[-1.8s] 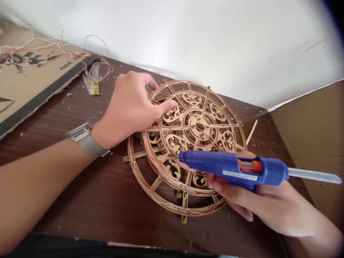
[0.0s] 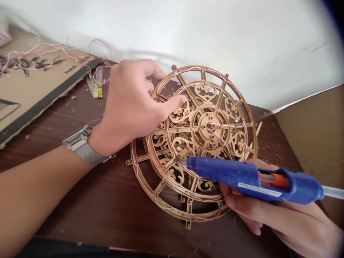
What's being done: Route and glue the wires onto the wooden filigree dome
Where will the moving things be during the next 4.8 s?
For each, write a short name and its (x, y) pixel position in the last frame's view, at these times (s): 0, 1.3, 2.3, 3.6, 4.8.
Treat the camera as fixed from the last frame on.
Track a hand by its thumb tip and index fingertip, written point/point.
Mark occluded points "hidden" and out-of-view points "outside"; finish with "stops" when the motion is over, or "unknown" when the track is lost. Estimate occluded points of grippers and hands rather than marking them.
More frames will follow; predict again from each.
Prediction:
blue hot glue gun: (256, 182) (256, 182) (256, 183) (250, 182) (249, 183)
right hand: (222, 190)/(224, 193) (221, 194)/(224, 194) (221, 193)/(225, 195) (218, 194)/(212, 194) (216, 192)/(207, 189)

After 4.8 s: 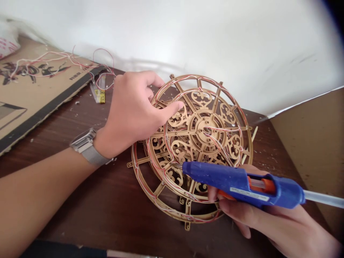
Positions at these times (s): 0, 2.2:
blue hot glue gun: (246, 186) (264, 181)
round wooden filigree dome with wires: (197, 141) (181, 135)
left hand: (184, 105)/(165, 100) (176, 84)/(164, 90)
right hand: (215, 195)/(206, 192) (245, 200)/(234, 199)

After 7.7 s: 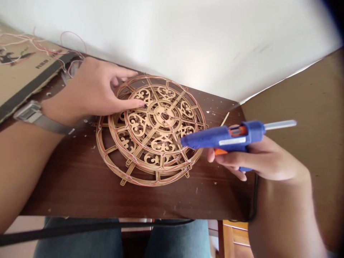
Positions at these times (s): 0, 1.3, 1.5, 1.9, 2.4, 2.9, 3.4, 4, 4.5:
blue hot glue gun: (228, 138) (222, 110) (222, 110) (222, 109) (222, 110) (223, 108) (220, 110) (203, 120) (192, 121)
round wooden filigree dome with wires: (156, 126) (162, 131) (162, 130) (162, 131) (162, 131) (161, 131) (162, 131) (159, 131) (157, 130)
left hand: (144, 105)/(137, 78) (164, 143)/(161, 156) (164, 147)/(159, 157) (157, 144)/(155, 159) (162, 145)/(147, 160) (167, 157)/(150, 162) (160, 142)/(163, 152) (155, 149)/(155, 160) (157, 152)/(152, 159)
right hand: (210, 159)/(212, 159) (203, 120)/(203, 125) (203, 120)/(202, 125) (202, 119)/(204, 128) (202, 120)/(204, 125) (203, 120)/(205, 125) (201, 121)/(202, 125) (175, 142)/(188, 135) (169, 144)/(179, 135)

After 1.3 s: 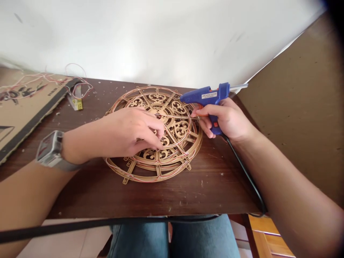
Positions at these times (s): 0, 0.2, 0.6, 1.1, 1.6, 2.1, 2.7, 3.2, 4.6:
blue hot glue gun: (210, 100) (209, 100) (209, 99) (209, 99) (210, 98) (208, 100) (191, 112) (184, 116) (178, 117)
left hand: (158, 139)/(159, 153) (158, 142)/(157, 154) (152, 141)/(153, 156) (156, 141)/(144, 157) (162, 151)/(148, 160) (153, 139)/(158, 148) (151, 147)/(153, 157) (154, 149)/(151, 158) (147, 139)/(148, 154)
right hand: (194, 113)/(195, 117) (194, 113)/(195, 118) (193, 112)/(197, 120) (193, 112)/(196, 117) (193, 112)/(197, 117) (192, 114)/(195, 118) (168, 137)/(181, 128) (166, 142)/(175, 131) (164, 142)/(180, 133)

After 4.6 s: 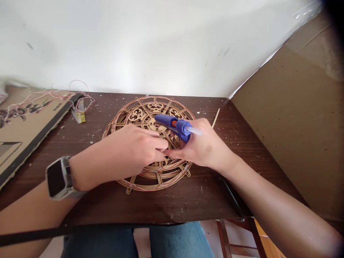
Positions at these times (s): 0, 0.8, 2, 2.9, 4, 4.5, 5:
blue hot glue gun: (176, 126) (174, 127) (177, 126) (166, 127) (200, 117) (216, 149) (216, 150)
left hand: (148, 148)/(149, 163) (157, 147)/(156, 159) (157, 160)/(154, 166) (155, 155)/(154, 159) (146, 140)/(148, 137) (161, 174)/(162, 138) (163, 172)/(162, 144)
right hand: (165, 150)/(179, 142) (164, 151)/(174, 142) (163, 150)/(176, 139) (156, 152)/(167, 137) (176, 130)/(184, 132) (199, 168)/(217, 172) (200, 169)/(211, 177)

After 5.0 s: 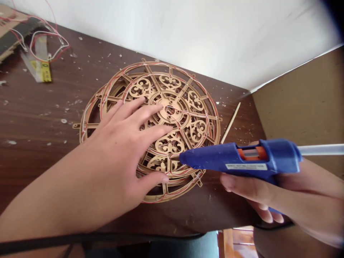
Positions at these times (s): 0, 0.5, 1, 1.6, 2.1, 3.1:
left hand: (168, 174)/(172, 138) (169, 175)/(170, 141) (168, 175)/(172, 140) (169, 174)/(176, 133) stops
right hand: (218, 181)/(229, 191) (213, 180)/(210, 173) (214, 179)/(211, 172) (217, 178)/(223, 173) (214, 181)/(219, 177) unknown

